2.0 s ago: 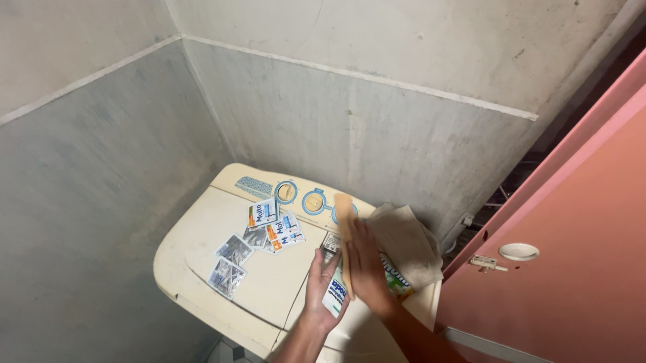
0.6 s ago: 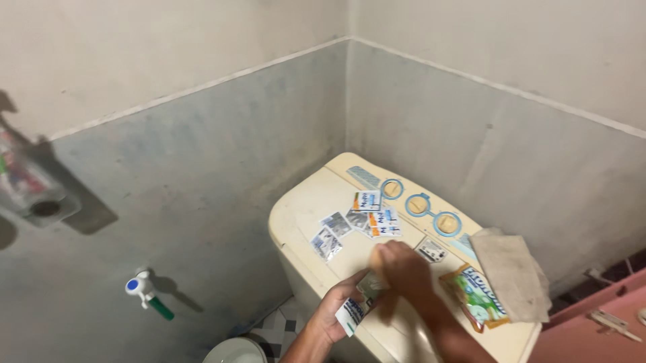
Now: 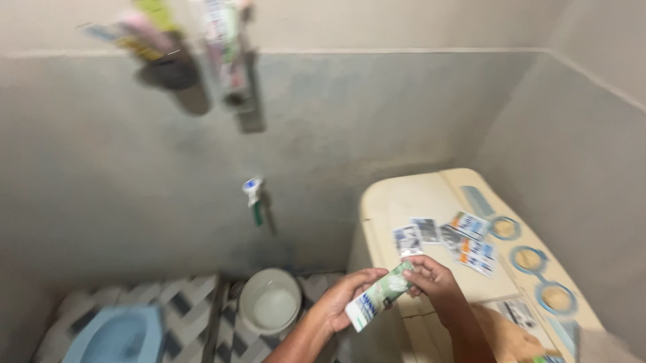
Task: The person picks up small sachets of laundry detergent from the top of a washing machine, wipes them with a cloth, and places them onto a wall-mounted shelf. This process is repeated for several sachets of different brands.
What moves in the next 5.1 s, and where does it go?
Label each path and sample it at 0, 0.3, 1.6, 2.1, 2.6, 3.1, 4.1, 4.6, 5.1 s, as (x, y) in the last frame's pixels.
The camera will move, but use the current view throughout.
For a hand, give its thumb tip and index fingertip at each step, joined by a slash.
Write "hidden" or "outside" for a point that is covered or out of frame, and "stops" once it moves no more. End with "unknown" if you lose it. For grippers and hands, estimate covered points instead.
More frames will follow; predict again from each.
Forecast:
long green and white noda sachet: (381, 295) (298, 294) outside hidden hidden hidden hidden hidden hidden
left hand: (371, 276)/(384, 273) (278, 300)/(280, 294) outside unknown
right hand: (406, 273)/(401, 263) (331, 276)/(331, 274) outside unknown

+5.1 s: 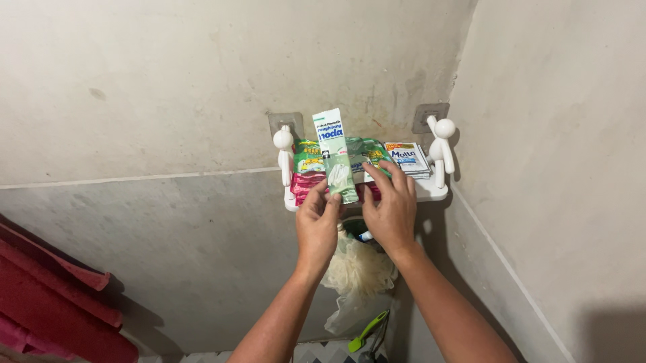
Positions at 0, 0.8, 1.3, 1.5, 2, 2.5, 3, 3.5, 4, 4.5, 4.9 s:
long green and white noda sachet: (335, 156) (347, 161) (347, 160) (348, 159) (347, 159) (354, 166) (354, 166) hidden hidden hidden hidden
left hand: (337, 195)/(335, 178) (347, 188)/(339, 174) (344, 179)/(342, 171) (344, 177)/(343, 168) (337, 175)/(343, 169) (332, 220)/(323, 198) (233, 281)/(230, 262) outside outside outside outside
right hand: (367, 189)/(367, 165) (378, 182)/(370, 165) (371, 183)/(369, 174) (369, 183)/(367, 173) (369, 184)/(366, 176) (380, 219)/(388, 200) (284, 268)/(284, 249) (68, 344)/(59, 323) outside outside outside

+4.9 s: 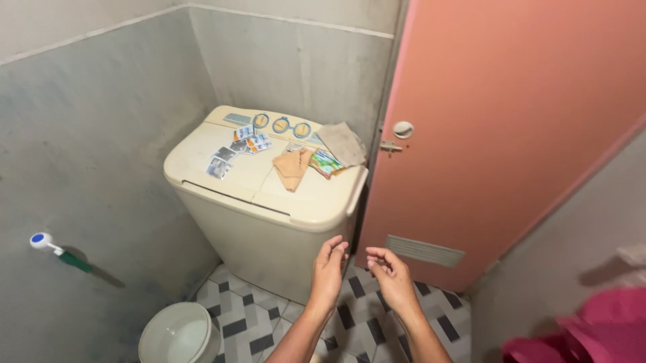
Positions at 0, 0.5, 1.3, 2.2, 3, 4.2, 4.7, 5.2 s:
orange wiping cloth: (292, 167) (292, 167) (292, 167) (271, 133) (266, 135) (285, 134) (271, 130) (263, 124)
white Molto sachet: (243, 133) (243, 133) (243, 133) (243, 133) (229, 136) (270, 142) (267, 154) (252, 154)
left hand: (340, 247)/(343, 237) (302, 183)/(303, 182) (293, 149)/(294, 147) (230, 135)/(225, 124) (230, 132)/(228, 135) (261, 128)/(259, 126) (247, 136)/(271, 137) (242, 143)/(256, 138)
right hand: (370, 261)/(366, 250) (321, 193)/(319, 186) (300, 150)/(298, 147) (280, 120)/(275, 126) (275, 123)/(273, 129) (286, 134)/(281, 134) (279, 125)/(267, 123) (274, 118)/(261, 118)

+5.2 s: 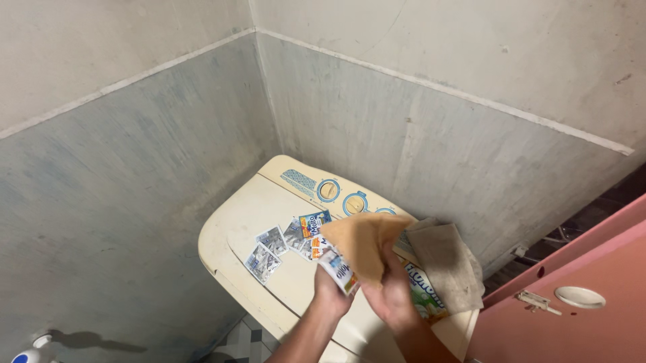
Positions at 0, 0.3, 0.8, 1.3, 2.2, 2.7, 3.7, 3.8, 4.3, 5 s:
orange wiping cloth: (365, 242) (333, 266) (354, 253) (351, 266) (333, 306) stops
white Molto sachet: (338, 269) (337, 267) (335, 262) (321, 285) (289, 341) outside hidden hidden hidden hidden
left hand: (327, 252)/(348, 243) (321, 232)/(354, 228) (338, 252)/(355, 243) (347, 263)/(365, 253) (263, 339)/(274, 303) outside unknown
right hand: (387, 244)/(365, 234) (343, 292)/(335, 258) (356, 278)/(354, 247) (358, 293)/(360, 253) (331, 349)/(331, 349) outside unknown

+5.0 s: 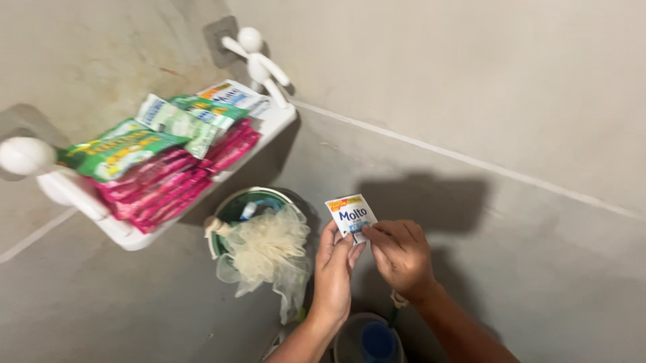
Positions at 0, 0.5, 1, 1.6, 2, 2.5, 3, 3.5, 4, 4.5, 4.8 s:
white Molto sachet: (352, 218) (324, 143) (273, 151) (278, 144) (278, 144) hidden hidden hidden hidden hidden hidden
left hand: (345, 236)/(349, 216) (323, 176)/(318, 157) (309, 214)/(303, 199) (299, 227)/(291, 212) (256, 325)/(244, 311) outside unknown
right hand: (373, 238)/(367, 228) (340, 156)/(341, 150) (285, 152)/(276, 146) (322, 171)/(306, 163) (283, 288)/(269, 285) outside unknown

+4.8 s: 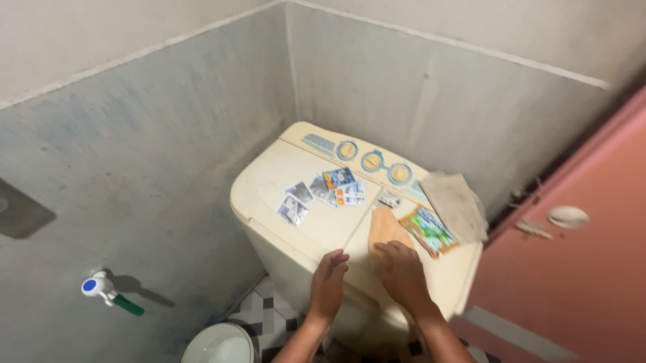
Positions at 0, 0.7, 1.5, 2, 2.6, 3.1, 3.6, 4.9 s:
orange wiping cloth: (387, 234) (374, 218) (377, 191) (374, 170) (387, 205) (373, 185) (350, 187) (386, 207)
blue Molto sachet: (338, 177) (338, 177) (356, 175) (366, 180) (379, 187) hidden hidden (323, 194)
left hand: (342, 264)/(343, 251) (335, 180)/(337, 169) (349, 173)/(353, 173) (372, 182)/(383, 182) (376, 176)/(381, 165) (361, 187)/(376, 195) (361, 188)/(376, 191) (298, 186)/(307, 187)
right hand: (381, 265)/(379, 246) (370, 211)/(370, 203) (376, 186)/(380, 175) (374, 184)/(378, 167) (386, 194)/(384, 187) (373, 194)/(380, 181) (354, 200)/(357, 182) (332, 188)/(333, 193)

